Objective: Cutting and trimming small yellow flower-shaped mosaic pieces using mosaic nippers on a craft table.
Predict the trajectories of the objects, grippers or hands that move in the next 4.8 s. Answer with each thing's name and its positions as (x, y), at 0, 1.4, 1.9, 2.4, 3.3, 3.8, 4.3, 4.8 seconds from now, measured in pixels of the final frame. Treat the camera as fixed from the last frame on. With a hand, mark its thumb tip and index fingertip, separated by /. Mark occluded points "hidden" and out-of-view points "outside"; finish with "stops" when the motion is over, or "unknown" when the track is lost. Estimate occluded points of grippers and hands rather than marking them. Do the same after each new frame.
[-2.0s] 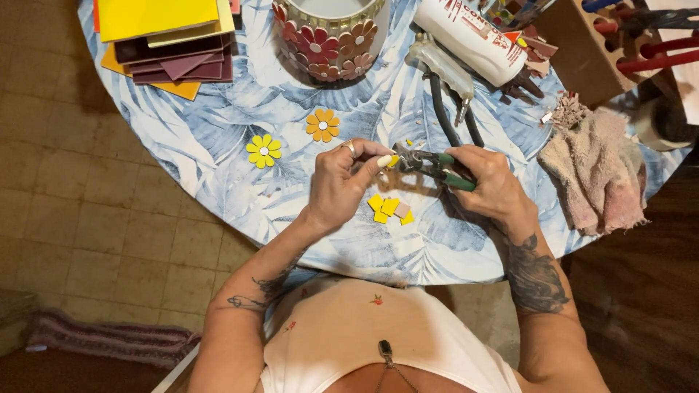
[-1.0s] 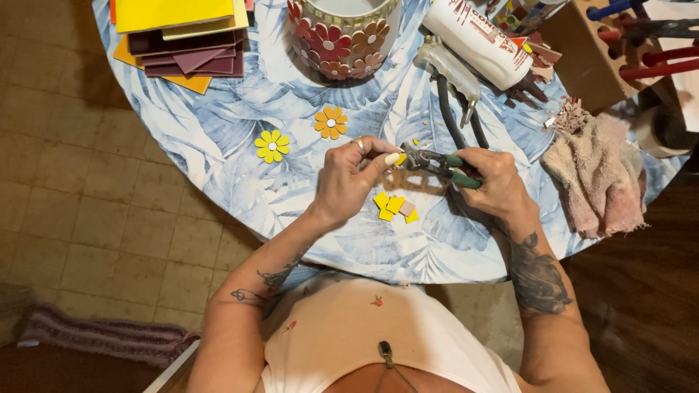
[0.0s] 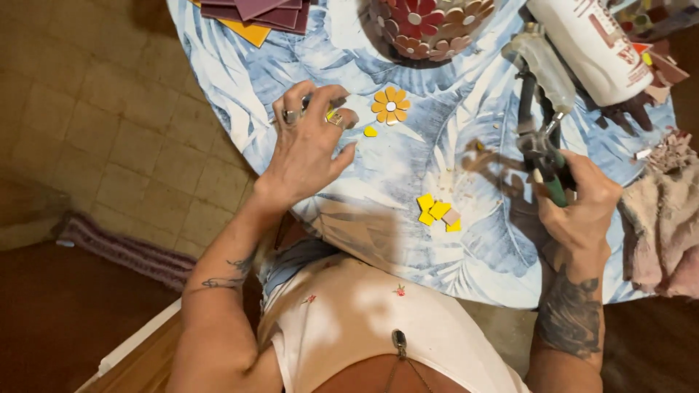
green-handled mosaic nippers: (547, 167) (546, 161) (558, 165) (561, 245) (558, 245) (568, 243) (562, 244) (562, 242)
yellow square tile with beige back: (450, 217) (450, 217) (450, 217) (450, 217) (450, 217) (450, 217) (464, 240) (479, 266)
left hand: (352, 145)/(348, 128) (352, 126)/(349, 134) (383, 153)/(382, 131) (421, 215)/(424, 188) (426, 219)/(435, 194) (436, 232)/(447, 203) (453, 230)/(453, 222) (466, 269)/(482, 260)
right hand: (541, 177)/(553, 154) (536, 166)/(550, 147) (545, 172)/(559, 148) (513, 241)/(520, 219) (518, 250)/(518, 229) (520, 252)/(522, 229) (517, 253)/(521, 229) (516, 250)/(522, 226)

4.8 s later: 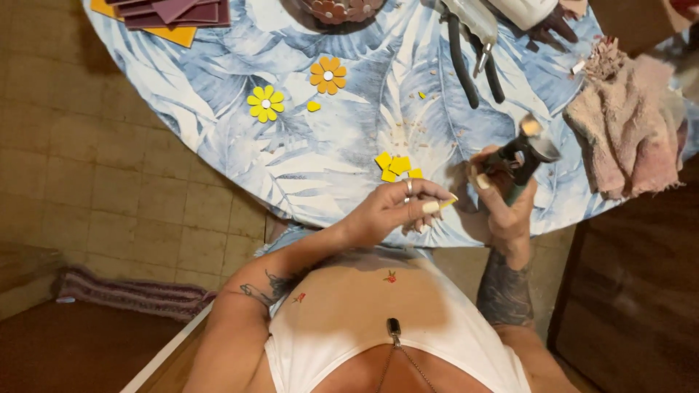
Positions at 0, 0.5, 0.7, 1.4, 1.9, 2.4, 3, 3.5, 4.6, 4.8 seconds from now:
green-handled mosaic nippers: (518, 159) (519, 80) (503, 89) (504, 95) (501, 92) (536, 82) (479, 85) (469, 92) stops
yellow square tile with beige back: (447, 203) (435, 109) (419, 160) hidden hidden (422, 103) (405, 46) (411, 57) (416, 71) (417, 73)
left hand: (431, 206)/(446, 195) (427, 117)/(441, 106) (414, 164)/(425, 159) (309, 117)/(300, 95) (297, 110)/(298, 95) (426, 107)/(423, 119) (406, 46)/(409, 36) (409, 51)/(411, 47) (414, 72)/(419, 53) (416, 70)/(419, 52)
right hand: (477, 179)/(479, 155) (507, 96)/(507, 75) (497, 105)/(502, 73) (490, 105)/(498, 80) (488, 104)/(499, 83) (527, 88)/(512, 87) (485, 109)/(485, 85) (479, 109)/(481, 86) (472, 106)/(477, 83) (472, 107)/(477, 82)

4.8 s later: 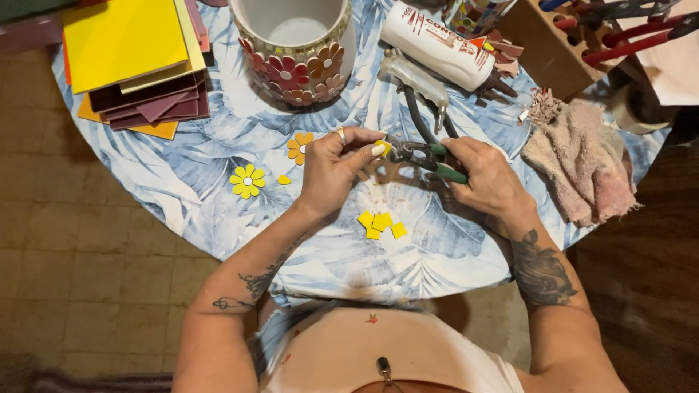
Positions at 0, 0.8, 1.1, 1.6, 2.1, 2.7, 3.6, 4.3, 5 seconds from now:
right hand: (438, 168)/(437, 146) (437, 167)/(440, 150) (438, 168)/(439, 152) (441, 168)/(443, 161) (437, 168)/(438, 148) (436, 170)/(438, 150) (436, 171)/(440, 154) (440, 166)/(443, 161) (436, 170)/(439, 149)

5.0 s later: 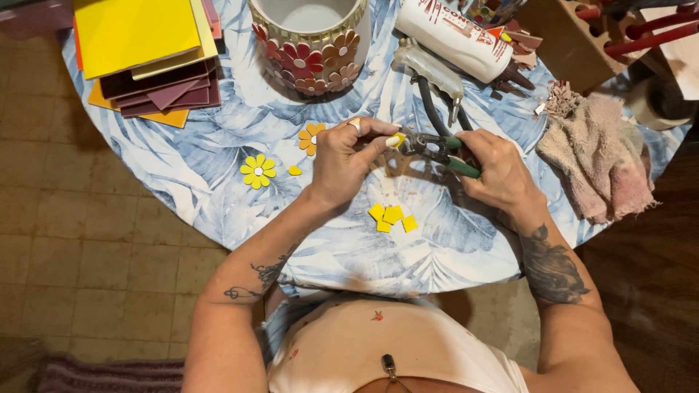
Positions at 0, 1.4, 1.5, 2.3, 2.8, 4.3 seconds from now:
right hand: (449, 162)/(453, 141) (456, 163)/(458, 156) (457, 163)/(458, 157) (450, 163)/(449, 143) stops

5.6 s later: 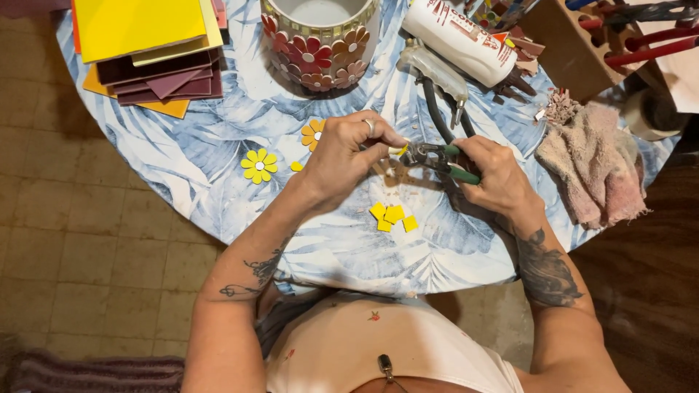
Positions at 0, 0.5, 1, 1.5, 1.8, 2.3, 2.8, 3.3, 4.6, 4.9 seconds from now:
yellow square tile with beige back: (401, 151) (401, 154) (399, 155) (399, 160) (395, 161) (394, 162) (394, 163) (394, 164) (405, 146) (403, 146)
left hand: (391, 143)/(403, 142) (391, 148)/(402, 148) (383, 148)/(396, 149) (385, 154)/(396, 154) (386, 155)/(396, 152) (388, 159)/(396, 153) (391, 160)/(399, 155) (391, 163)/(396, 152) (400, 145)/(399, 155) (398, 142)/(398, 155)
right hand: (448, 167)/(450, 149) (453, 169)/(453, 163) (450, 169)/(450, 148) (457, 171)/(456, 165) (451, 174)/(450, 153) (450, 173)/(449, 154) (456, 172)/(456, 164) (453, 175)/(449, 156) stops

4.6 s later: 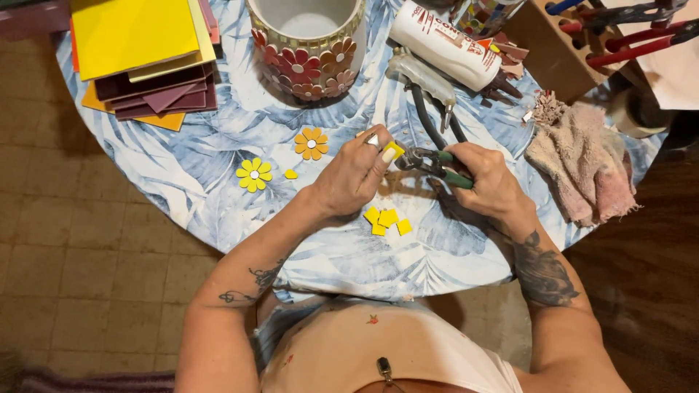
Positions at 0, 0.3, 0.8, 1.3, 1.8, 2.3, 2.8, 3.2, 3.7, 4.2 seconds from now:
right hand: (443, 170)/(442, 157) (443, 171)/(442, 162) (447, 169)/(451, 172) (438, 172)/(438, 157) (441, 172)/(439, 162) (443, 170)/(443, 170) (436, 173)/(437, 156) (437, 172)/(438, 161) (440, 173)/(440, 168) (439, 173)/(436, 155)

